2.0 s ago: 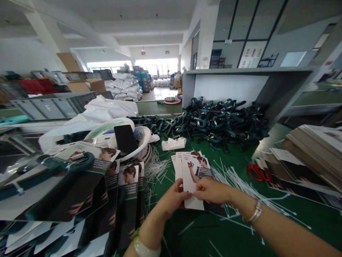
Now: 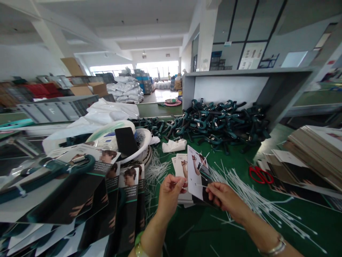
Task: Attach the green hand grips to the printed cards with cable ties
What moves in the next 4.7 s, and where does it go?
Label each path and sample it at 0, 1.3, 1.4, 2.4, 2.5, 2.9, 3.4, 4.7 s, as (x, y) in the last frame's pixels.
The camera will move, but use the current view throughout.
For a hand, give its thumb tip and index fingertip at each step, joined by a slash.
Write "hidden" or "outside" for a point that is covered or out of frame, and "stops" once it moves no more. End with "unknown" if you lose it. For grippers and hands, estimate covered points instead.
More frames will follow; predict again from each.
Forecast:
printed backing card: (200, 176) (204, 176) (203, 176) (187, 176) (187, 177) (191, 179) stops
green hand grip: hidden hidden hidden hidden hidden (220, 144) (219, 141) (188, 180)
white cable tie: (199, 186) (207, 188) (206, 189) (175, 182) (174, 182) hidden hidden hidden
white cable tie: (204, 161) (207, 162) (207, 162) (185, 166) (184, 167) hidden hidden hidden
left hand: (185, 180)/(180, 183) (205, 182)/(206, 191) (205, 183)/(204, 191) (172, 181)/(174, 183) (172, 180)/(173, 185) (183, 188)/(176, 173) (185, 187)/(181, 176) (181, 179)/(178, 170)
right hand: (207, 184)/(207, 190) (220, 197)/(214, 186) (219, 198)/(213, 187) (182, 199)/(180, 189) (183, 200)/(181, 189) (227, 153)/(229, 152) (225, 144)/(224, 145) (198, 192)/(193, 173)

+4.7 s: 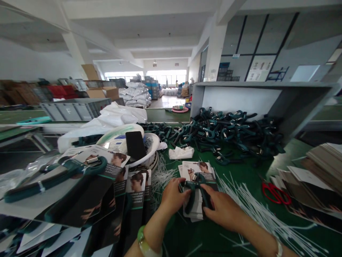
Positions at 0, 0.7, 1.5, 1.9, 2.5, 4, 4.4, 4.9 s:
white cable tie: hidden (199, 179) (198, 172) (201, 180) (200, 180) (197, 179) hidden hidden
left hand: (188, 189)/(185, 179) (200, 171)/(200, 169) (199, 172)/(200, 171) (200, 181)/(204, 180) (199, 181)/(202, 181) (196, 188)/(195, 179) (200, 186)/(195, 181) (196, 179)/(190, 172)
right hand: (207, 206)/(201, 184) (206, 193)/(203, 196) (200, 188)/(201, 191) (202, 183)/(200, 185) (201, 183)/(200, 187) (200, 180)/(197, 182) (204, 192)/(201, 193) (206, 202)/(203, 201)

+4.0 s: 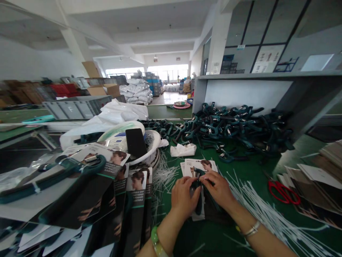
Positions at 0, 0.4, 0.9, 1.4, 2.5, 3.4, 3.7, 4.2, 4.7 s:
printed backing card: (202, 187) (202, 187) (202, 187) (204, 188) (203, 188) (204, 188) (204, 188) (207, 191) (213, 196)
green hand grip: (200, 186) (201, 187) (203, 188) (200, 187) (200, 185) (200, 184) (200, 184) (202, 188) (207, 193)
white cable tie: hidden hidden hidden (189, 191) (192, 191) (194, 190) (195, 192) (198, 191) (204, 199)
left hand: (198, 187)/(197, 178) (202, 185)/(197, 180) (198, 178)/(192, 170) (194, 198)/(188, 187) (188, 192)/(191, 189) (192, 192)/(195, 191) (192, 193)/(195, 193) (193, 199)/(193, 193) (194, 197)/(190, 197)
right hand: (202, 178)/(199, 181) (206, 191)/(203, 192) (209, 201)/(205, 200) (205, 200)/(200, 197) (198, 193)/(197, 180) (197, 193)/(193, 189) (200, 193)/(195, 195) (202, 186)/(198, 188) (202, 210)/(200, 216)

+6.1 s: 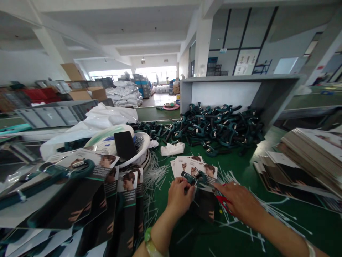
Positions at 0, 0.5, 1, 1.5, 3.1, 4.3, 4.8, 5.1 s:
printed backing card: (202, 189) (202, 189) (202, 189) (201, 190) (201, 190) (71, 185) stops
printed backing card: (183, 170) (183, 170) (183, 170) (183, 170) (183, 170) (183, 170) (183, 170) (193, 180)
green hand grip: (196, 183) (196, 182) (196, 182) (195, 185) (194, 185) (62, 177) stops
red scissors: (220, 197) (211, 188) (210, 188) (216, 196) (227, 175) hidden (249, 175) (249, 175)
white cable tie: (194, 186) (194, 185) (193, 184) (185, 191) (184, 191) (20, 193) stops
left hand: (192, 187)/(192, 190) (193, 185)/(193, 191) (192, 184)/(191, 190) (180, 183)/(176, 179) (182, 194)/(181, 189) unknown
right hand: (227, 195)/(214, 184) (219, 190)/(206, 183) (217, 190)/(207, 183) (214, 209)/(208, 197) (219, 176)/(216, 173) (230, 167)/(228, 162) (217, 158)/(213, 156) (225, 177)/(227, 179)

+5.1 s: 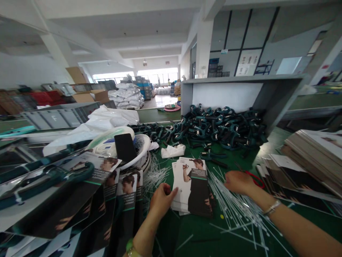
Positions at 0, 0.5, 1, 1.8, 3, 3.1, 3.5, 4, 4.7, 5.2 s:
printed backing card: (192, 184) (191, 184) (194, 186) (204, 197) (192, 185) (192, 186) (197, 190) (199, 192) (201, 196) (189, 197)
white cable tie: hidden hidden (231, 187) (219, 182) (213, 222) (215, 223) (214, 213) (215, 222) (222, 181) (197, 184)
left hand: (176, 189)/(171, 190) (176, 189)/(171, 194) (188, 192)/(183, 189) (198, 197)/(195, 185) (184, 188)/(185, 187) (185, 189)/(186, 191) (196, 198)/(195, 191) (200, 198)/(196, 186) (191, 198)/(192, 187) (182, 195)/(190, 191)
right hand: (226, 181)/(228, 183) (235, 187)/(235, 191) (234, 190)/(234, 192) (218, 175)/(220, 178) (200, 202)/(203, 211) (200, 201)/(204, 210) (200, 191)/(206, 199) (200, 194)/(207, 206) (219, 183)/(221, 188) (187, 189)/(185, 192)

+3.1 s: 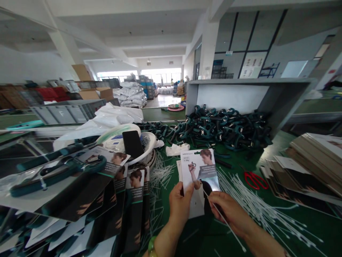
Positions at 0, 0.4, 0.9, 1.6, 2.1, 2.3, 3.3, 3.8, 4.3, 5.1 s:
printed backing card: (200, 181) (206, 185) (206, 188) (208, 191) (195, 191) (182, 186) (178, 184) (185, 188) (199, 187) (201, 192)
white cable tie: (222, 217) (221, 208) (222, 216) (229, 178) (205, 180) (191, 182) (186, 179) hidden hidden hidden
left hand: (193, 184)/(192, 187) (204, 194)/(202, 187) (208, 193)/(203, 182) (199, 193)/(199, 184) (190, 190)/(197, 187) (183, 189)/(186, 187) (180, 189)/(182, 182) (184, 190)/(188, 189) (191, 189)/(191, 181) (197, 190)/(193, 181)
right hand: (208, 196)/(211, 205) (207, 187)/(212, 195) (208, 190)/(214, 202) (226, 180)/(227, 186) (196, 185)/(194, 187) (194, 186)/(188, 189) (193, 185)/(187, 185) (192, 181)/(184, 177) (214, 177)/(208, 174) (224, 159)/(221, 155)

